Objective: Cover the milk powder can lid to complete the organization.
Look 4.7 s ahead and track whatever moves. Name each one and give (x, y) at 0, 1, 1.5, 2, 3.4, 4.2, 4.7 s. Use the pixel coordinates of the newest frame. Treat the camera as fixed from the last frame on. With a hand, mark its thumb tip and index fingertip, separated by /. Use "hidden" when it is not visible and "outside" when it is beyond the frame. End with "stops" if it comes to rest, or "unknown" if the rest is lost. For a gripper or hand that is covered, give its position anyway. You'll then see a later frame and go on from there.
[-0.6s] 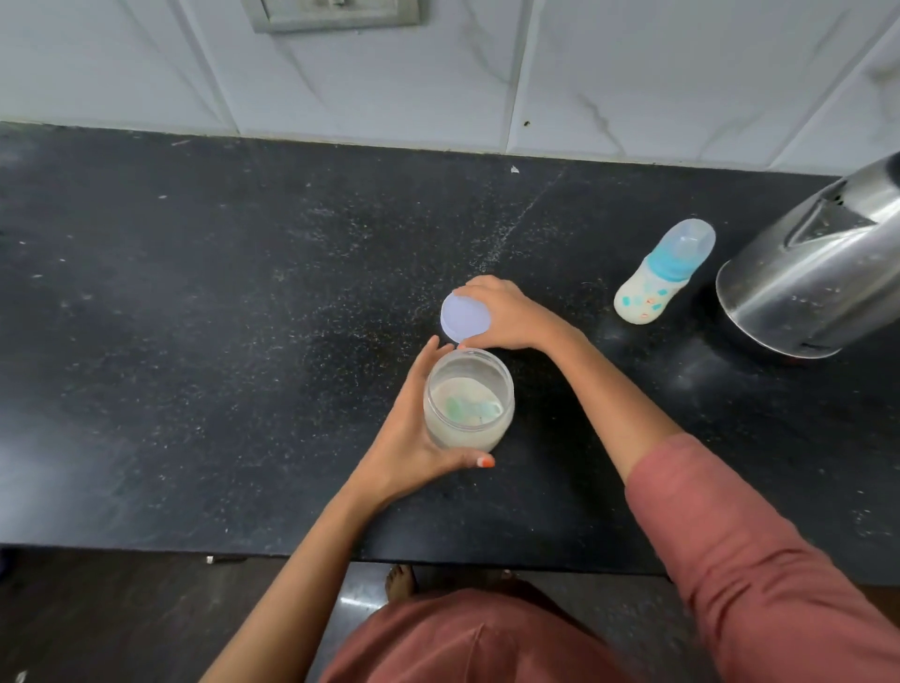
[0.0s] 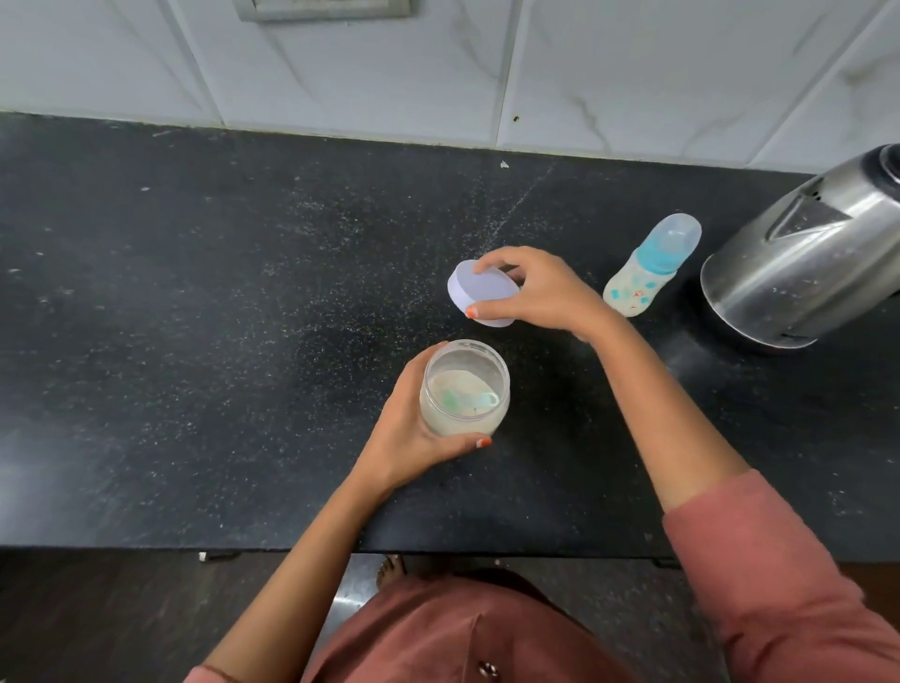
lavender round lid: (484, 293) (462, 377) (461, 377) (461, 378) (461, 379) (468, 376) (489, 279)
clear milk powder jar: (464, 391) (458, 406) (458, 406) (458, 407) (457, 406) (464, 405) (484, 311)
left hand: (493, 438)/(453, 345) (490, 437)/(456, 349) (488, 440)/(455, 347) (489, 440)/(457, 350) (492, 441)/(458, 351) (472, 454)/(439, 354) (490, 354)/(463, 277)
right hand: (467, 307)/(469, 268) (453, 427)/(467, 345) (441, 410)/(426, 337) (449, 413)/(415, 348) (450, 420)/(411, 342) (470, 467)/(486, 355) (486, 353)/(507, 274)

